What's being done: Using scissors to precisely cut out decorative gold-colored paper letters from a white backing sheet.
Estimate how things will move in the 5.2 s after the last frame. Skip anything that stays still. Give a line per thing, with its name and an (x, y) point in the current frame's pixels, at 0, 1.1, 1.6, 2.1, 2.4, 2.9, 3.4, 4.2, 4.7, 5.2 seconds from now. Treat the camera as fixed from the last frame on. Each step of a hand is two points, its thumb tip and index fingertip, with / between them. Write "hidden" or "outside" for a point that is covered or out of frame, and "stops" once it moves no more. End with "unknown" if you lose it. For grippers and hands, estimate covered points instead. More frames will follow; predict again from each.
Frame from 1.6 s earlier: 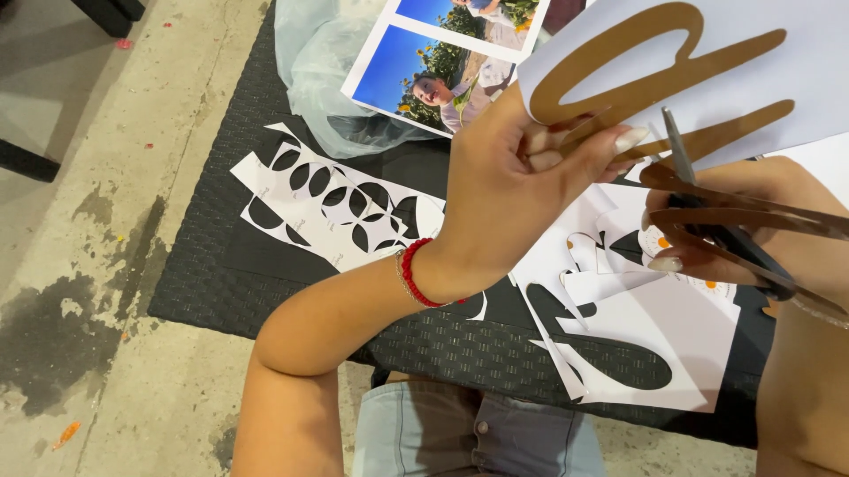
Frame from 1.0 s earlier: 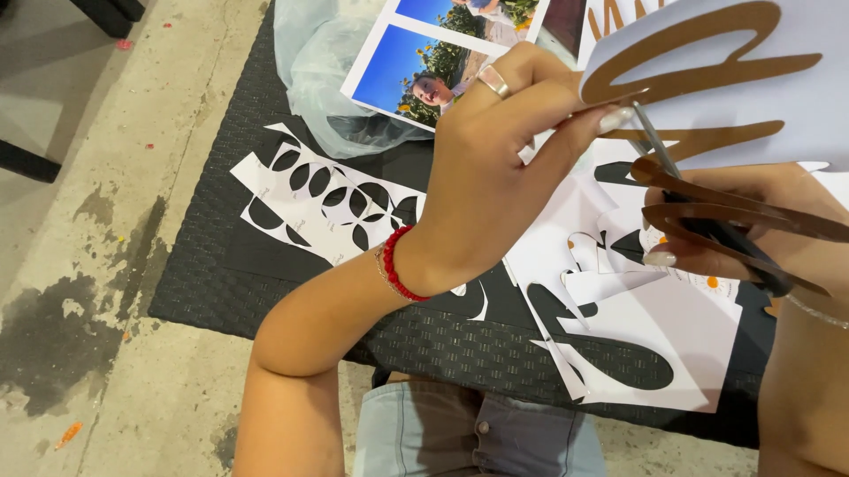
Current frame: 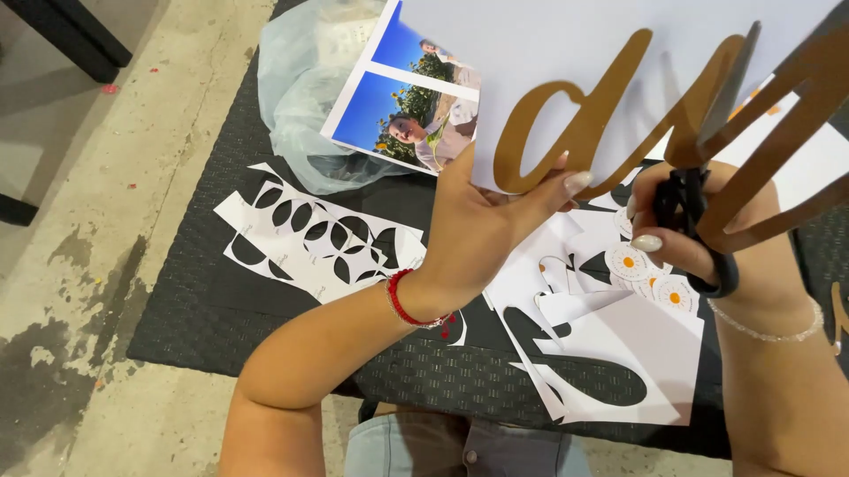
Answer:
black-handled scissors: (692, 170) (675, 175) (671, 172) (667, 172) (666, 171) (664, 173) (671, 171) (685, 166) (726, 156) (728, 153)
white sheet with gold cursive letters: (624, 99) (614, 100) (614, 97) (615, 103) (616, 104) (617, 104) (616, 101) (620, 91) (647, 111) (648, 109)
left hand: (573, 182)/(557, 142) (565, 176)/(562, 159) (567, 175)/(563, 164) (568, 175)/(569, 158) (567, 176)/(566, 152) (569, 175)/(577, 156) (569, 180)/(568, 163) (559, 161)/(544, 174) (577, 184)/(566, 192) (577, 184)/(558, 198)
right hand: (634, 230)/(636, 215) (614, 226)/(618, 207) (606, 211)/(616, 206) (603, 206)/(612, 206) (602, 204)/(613, 208) (597, 203)/(610, 214) (602, 205)/(617, 211) (625, 227)/(623, 203) (649, 206)/(655, 211) (655, 202)/(662, 220)

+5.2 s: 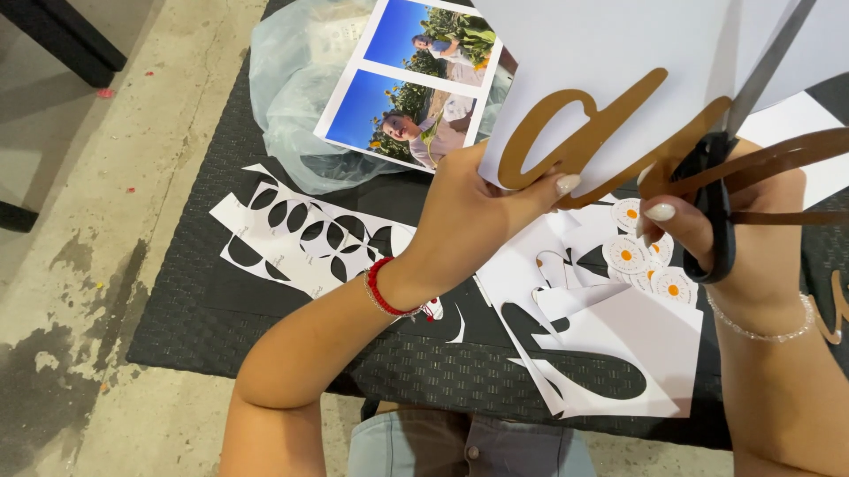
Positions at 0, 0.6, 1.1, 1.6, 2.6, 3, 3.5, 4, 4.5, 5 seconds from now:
black-handled scissors: (719, 143) (692, 152) (664, 179) (657, 182) (658, 225) (631, 217) (620, 219) (605, 226) (605, 221) (602, 218)
white sheet with gold cursive letters: (637, 101) (638, 75) (622, 81) (611, 85) (558, 97) (585, 125) (581, 139) (571, 156) (570, 148) (569, 146)
left hand: (568, 178)/(549, 193) (521, 135)/(532, 102) (492, 109)/(506, 90) (500, 113)/(502, 87) (454, 73)/(470, 56) (499, 113)/(518, 96) (522, 133)/(524, 117) (527, 141)/(496, 143) (523, 131)/(527, 118) (514, 127)/(523, 105)
right hand: (647, 195)/(655, 212) (625, 211)/(644, 182) (610, 237)/(632, 223) (605, 244)/(618, 223) (686, 292)/(655, 287) (635, 278)/(617, 265) (624, 282)/(603, 241) (614, 296)/(593, 248) (607, 284)/(590, 242) (601, 284)/(589, 241)

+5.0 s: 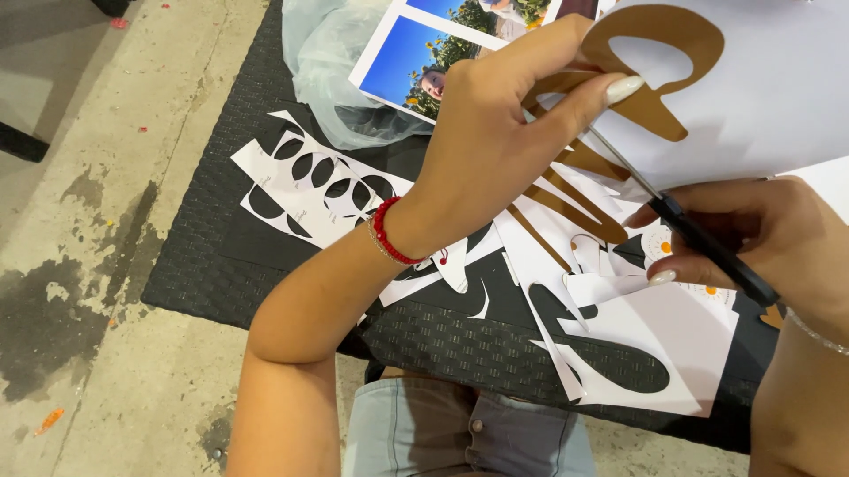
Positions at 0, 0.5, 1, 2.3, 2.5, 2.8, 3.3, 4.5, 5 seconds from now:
black-handled scissors: (663, 204) (666, 201) (661, 204) (649, 216) stops
white sheet with gold cursive letters: (683, 113) (688, 109) (686, 111) (663, 140) (662, 137) (664, 139) (666, 123) (653, 120) (657, 126)
left hand: (619, 83)/(631, 58) (618, 81)/(622, 71) (616, 83)/(618, 79) (622, 104)/(553, 111) (623, 106)/(555, 110) (623, 108)/(565, 111) (622, 98)/(626, 32) (608, 90)/(564, 96) (616, 99)/(599, 99)
right hand: (652, 275)/(642, 228) (653, 270)/(645, 228) (648, 273)/(642, 231) (641, 281)/(636, 240) (644, 278)/(640, 242) (644, 278)/(642, 245) (642, 277)/(642, 244) (636, 280)/(646, 253) (633, 282)/(642, 255)

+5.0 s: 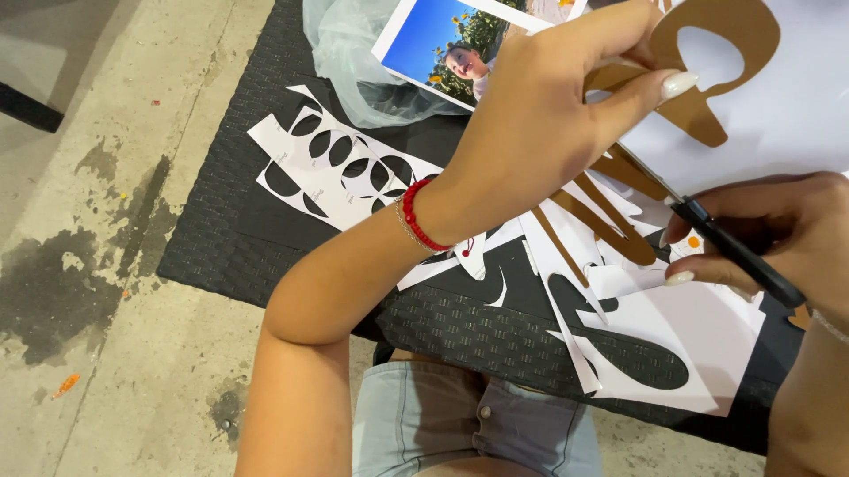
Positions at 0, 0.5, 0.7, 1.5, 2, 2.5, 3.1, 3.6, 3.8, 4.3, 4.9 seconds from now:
black-handled scissors: (687, 207) (687, 204) (684, 205) (670, 225) (646, 215) (647, 210) (650, 211) (647, 208) (649, 212) (640, 210) (643, 208)
white sheet with gold cursive letters: (723, 109) (718, 102) (721, 104) (689, 137) (701, 140) (699, 127) (706, 139) (705, 129) (704, 136) (704, 142) (707, 127)
left hand: (678, 77)/(658, 77) (675, 76)/(648, 84) (675, 74)/(664, 74) (645, 116)/(636, 104) (655, 125)/(620, 125) (658, 110)/(656, 105) (677, 122)/(618, 114) (669, 115)/(667, 114) (671, 123)/(631, 129) (665, 128)/(602, 121) (664, 115)/(659, 110)
right hand: (664, 277)/(675, 249) (659, 270)/(678, 252) (655, 274)/(677, 255) (656, 289)/(673, 265) (628, 279)/(649, 254) (630, 265)/(647, 242) (625, 274)/(651, 256) (625, 264)/(651, 248) (624, 273)/(652, 255) (617, 271)/(638, 246) (627, 263)/(643, 242)

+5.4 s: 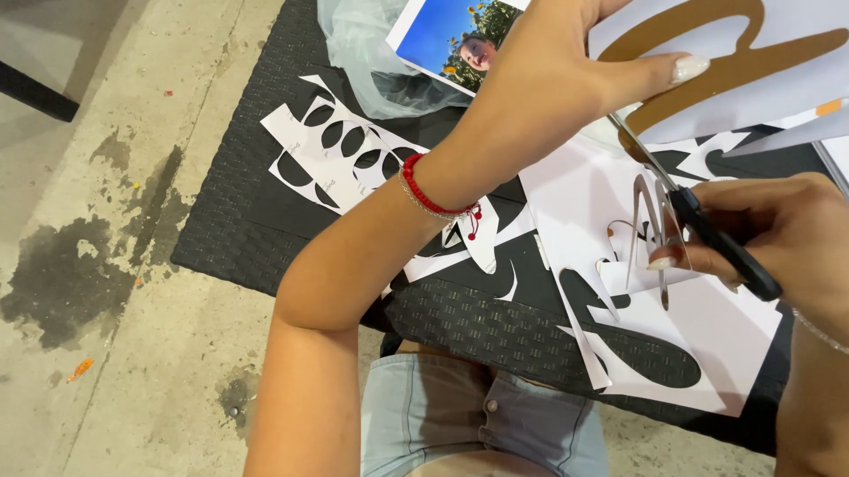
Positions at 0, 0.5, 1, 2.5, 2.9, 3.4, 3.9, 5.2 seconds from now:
black-handled scissors: (682, 199) (710, 194) (782, 182) (731, 180) (733, 177) (729, 186) (729, 192) (609, 462)
white sheet with gold cursive letters: (736, 73) (776, 47) outside outside outside outside (809, 69) (611, 375)
left hand: (695, 63)/outside (702, 23)/outside (693, 9)/outside (719, 145)/(717, 98) (723, 130)/(703, 98) (709, 161)/(719, 81) (711, 165)/(738, 78) (552, 377)/(558, 382)
right hand: (660, 259)/(668, 236) (690, 267)/(688, 241) (741, 235)/(710, 197) (701, 231)/(677, 205) (690, 244)/(678, 205) (700, 255)/(708, 235) (705, 253)/(676, 224) outside

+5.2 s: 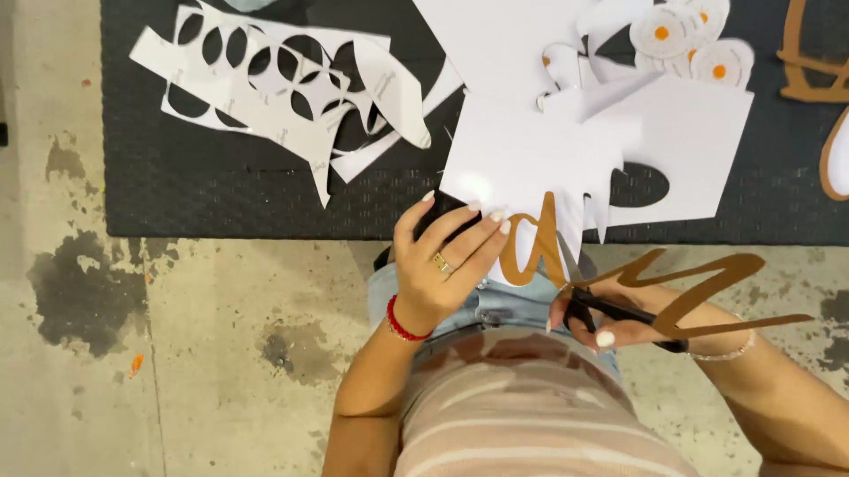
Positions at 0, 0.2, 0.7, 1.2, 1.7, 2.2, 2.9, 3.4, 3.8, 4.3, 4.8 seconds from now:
black-handled scissors: (581, 294) (566, 295) (558, 304) (558, 306) (557, 306) (554, 309) (566, 315) (571, 317) (564, 317) (557, 322) (555, 323)
white sheet with gold cursive letters: (557, 205) (550, 198) (550, 210) (546, 207) (543, 205) (547, 208) (566, 216) (577, 214) (579, 219) (579, 224) (583, 229)
left hand: (499, 227)/(506, 230) (507, 258)/(523, 252) (526, 303)/(535, 299) (537, 318)/(526, 298) (524, 299)/(522, 297) (535, 317)/(521, 300) (539, 310)/(535, 301) (559, 326)/(545, 300) (543, 304)/(544, 306) (533, 304)/(542, 307) (530, 306)/(539, 307)
right hand: (591, 338)/(556, 328) (576, 331)/(541, 333) (561, 343)/(564, 347) (566, 345)/(566, 343) (569, 342)/(553, 339) (560, 346)/(547, 341) (564, 350)/(554, 345) (572, 352)/(553, 338) (557, 353)/(557, 346) (549, 361)/(545, 344) (542, 363)/(557, 356)

